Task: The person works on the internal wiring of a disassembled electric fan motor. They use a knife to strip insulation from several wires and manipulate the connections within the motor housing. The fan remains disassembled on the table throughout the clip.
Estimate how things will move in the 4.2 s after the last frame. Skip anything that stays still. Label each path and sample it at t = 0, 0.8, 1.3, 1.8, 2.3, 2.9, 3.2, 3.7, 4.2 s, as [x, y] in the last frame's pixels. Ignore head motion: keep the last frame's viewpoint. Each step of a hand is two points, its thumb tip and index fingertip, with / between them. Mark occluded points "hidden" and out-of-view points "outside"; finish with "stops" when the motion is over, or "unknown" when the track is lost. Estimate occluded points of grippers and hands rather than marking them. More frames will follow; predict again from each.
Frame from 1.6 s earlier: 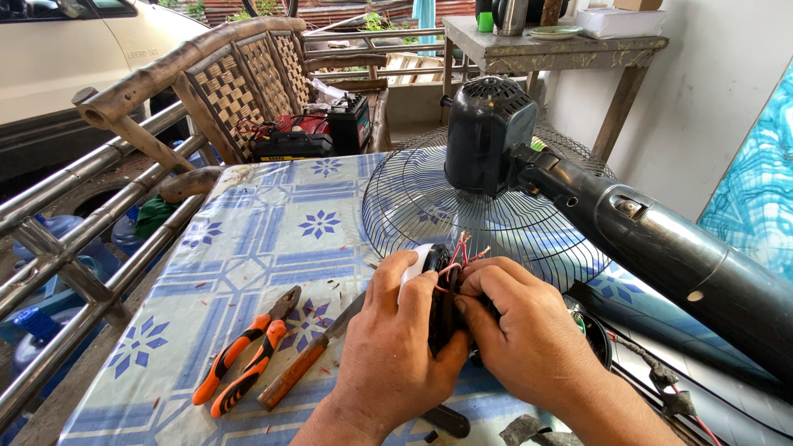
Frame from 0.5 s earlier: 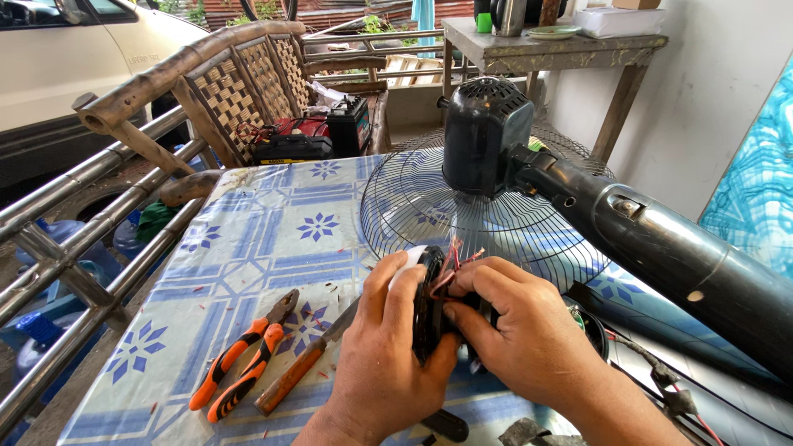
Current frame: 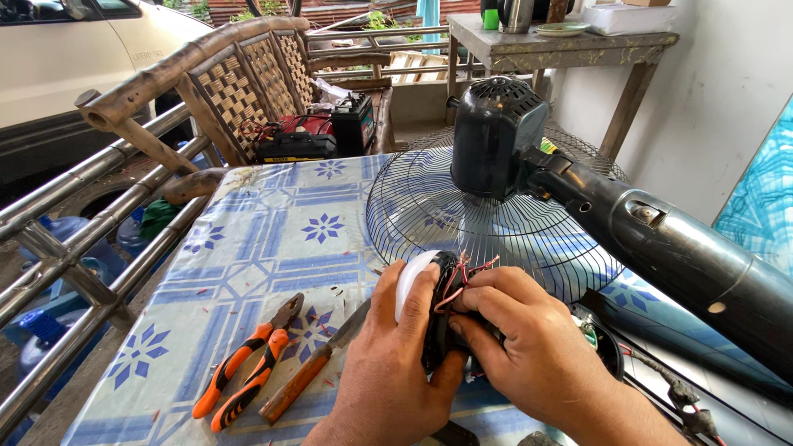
wooden-handled knife: [321, 356] [321, 356] [321, 356] [321, 356] [321, 356] [321, 356] [321, 356] [344, 332] [410, 280]
left hand: [452, 359]/[425, 265] [438, 357]/[425, 257] [441, 359]/[421, 259] [457, 360]/[409, 257] [454, 369]/[412, 265] [441, 350]/[391, 256] [341, 303]/[339, 297] [316, 359]/[319, 347] [407, 307]/[386, 290]
right hand: [456, 326]/[458, 304] [487, 330]/[490, 330] [460, 322]/[455, 317] [461, 309]/[470, 281] [481, 303]/[486, 279] [464, 311]/[460, 306] [455, 310]/[450, 298] [457, 312]/[452, 299] [454, 287]/[460, 274]

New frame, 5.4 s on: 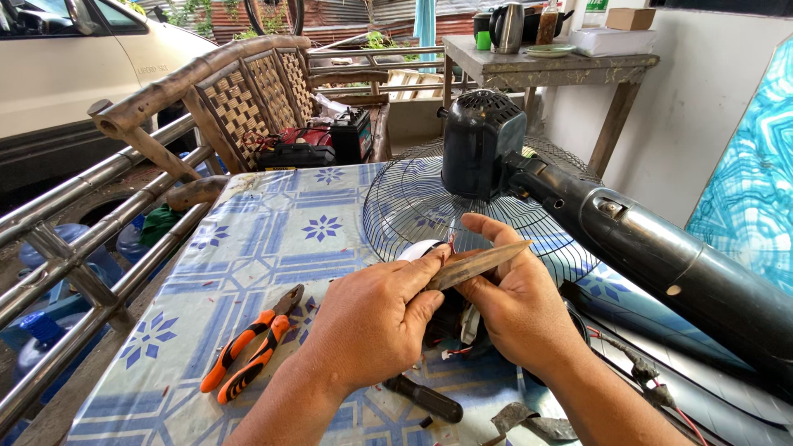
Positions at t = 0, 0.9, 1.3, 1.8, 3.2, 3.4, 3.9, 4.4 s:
black wired housing with white dome: [449, 302] [445, 305] [446, 306] [444, 311] [441, 312] [441, 313] [445, 313] [440, 320]
left hand: [438, 300]/[447, 249] [433, 298]/[440, 247] [433, 300]/[438, 253] [431, 299]/[436, 246] [423, 298]/[430, 252] [425, 299]/[432, 254] [427, 299]/[435, 252] [419, 299]/[429, 257]
right hand: [454, 274]/[466, 226] [450, 272]/[437, 268] [450, 273]/[435, 269] [450, 272]/[435, 275] [450, 286]/[443, 277] [454, 284]/[442, 273] [455, 279]/[442, 270] [455, 285]/[438, 286]

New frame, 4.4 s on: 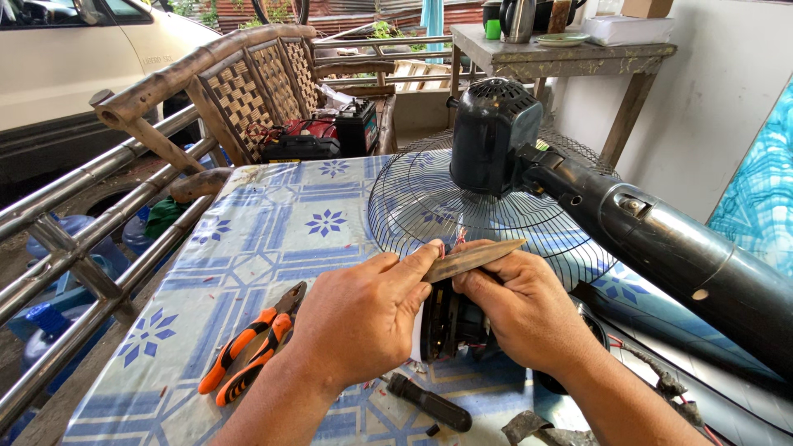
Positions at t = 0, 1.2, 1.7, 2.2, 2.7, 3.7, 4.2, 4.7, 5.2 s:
wooden-handled knife: [447, 266] [457, 265] [457, 261] [442, 259] [449, 259] [435, 263] [443, 263] [344, 206] [389, 232]
black wired housing with white dome: [446, 315] [452, 310] [450, 310] [444, 311] [448, 321] [439, 322] [443, 323] [436, 330] [432, 305]
left hand: [424, 293]/[435, 249] [435, 289]/[454, 228] [435, 284]/[448, 234] [419, 288]/[428, 238] [430, 286]/[436, 234] [416, 282]/[429, 234] [424, 287]/[438, 233] [341, 230]/[338, 195] [434, 289]/[389, 242]
right hand: [462, 279]/[444, 279] [467, 266]/[451, 258] [466, 264]/[448, 262] [465, 262]/[449, 265] [465, 264]/[451, 260] [460, 266]/[447, 261] [460, 269]/[448, 263] [461, 268]/[452, 265] [458, 257]/[450, 253]

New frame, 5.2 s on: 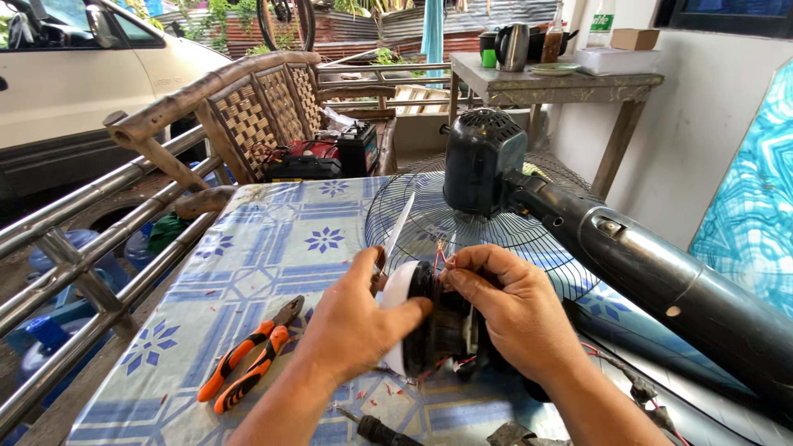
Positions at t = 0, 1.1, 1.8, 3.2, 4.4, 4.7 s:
wooden-handled knife: [388, 251] [423, 237] [444, 277] [423, 273] [366, 240] [395, 253]
black wired housing with white dome: [428, 322] [431, 332] [441, 331] [431, 332] stops
left hand: [429, 307]/[388, 261] [427, 254]/[416, 269] [427, 302]/[427, 271] [407, 288]/[402, 276] [362, 254]/[360, 256] [422, 273]/[427, 279]

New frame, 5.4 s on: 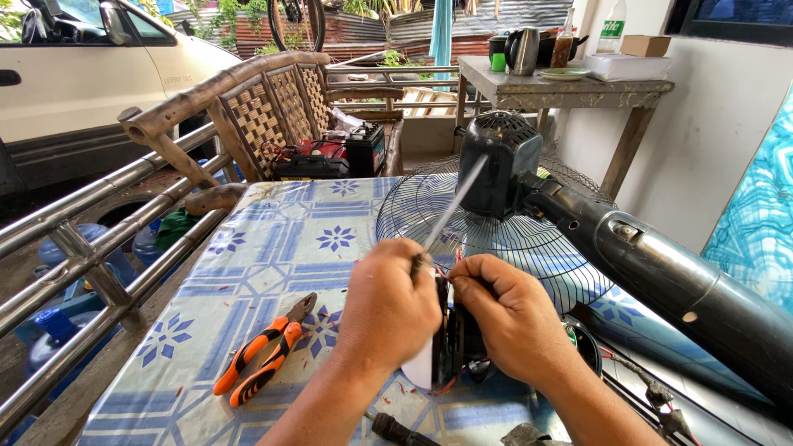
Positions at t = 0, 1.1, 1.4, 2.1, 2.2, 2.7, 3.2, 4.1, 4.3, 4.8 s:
wooden-handled knife: [432, 239] [464, 273] [461, 275] [453, 279] [456, 279] [459, 278] [363, 239] [424, 243] [426, 246] [449, 276]
left hand: [425, 257]/[424, 261] [449, 295]/[446, 271] [446, 296]/[435, 278] [439, 298]/[436, 274] [442, 299]/[437, 275] [445, 295]/[441, 273] [362, 257]/[362, 249] [436, 273]/[443, 275] [442, 275]/[447, 278] [442, 300]/[426, 267]

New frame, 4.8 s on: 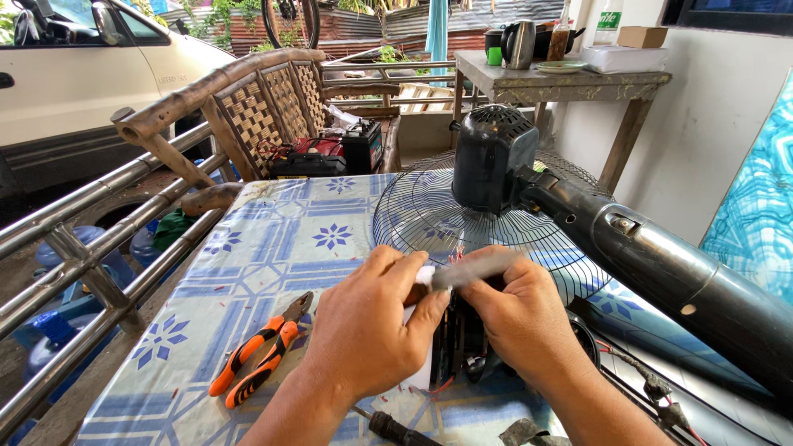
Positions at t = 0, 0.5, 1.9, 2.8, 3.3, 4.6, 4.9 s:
wooden-handled knife: [444, 275] [452, 275] [453, 237] [463, 278] [465, 280] [460, 285] [454, 283]
left hand: [437, 299]/[421, 266] [438, 296]/[436, 266] [449, 265]/[441, 263] [444, 305]/[450, 255] [442, 304]/[449, 255] [440, 307]/[433, 285] [437, 301]/[432, 274]

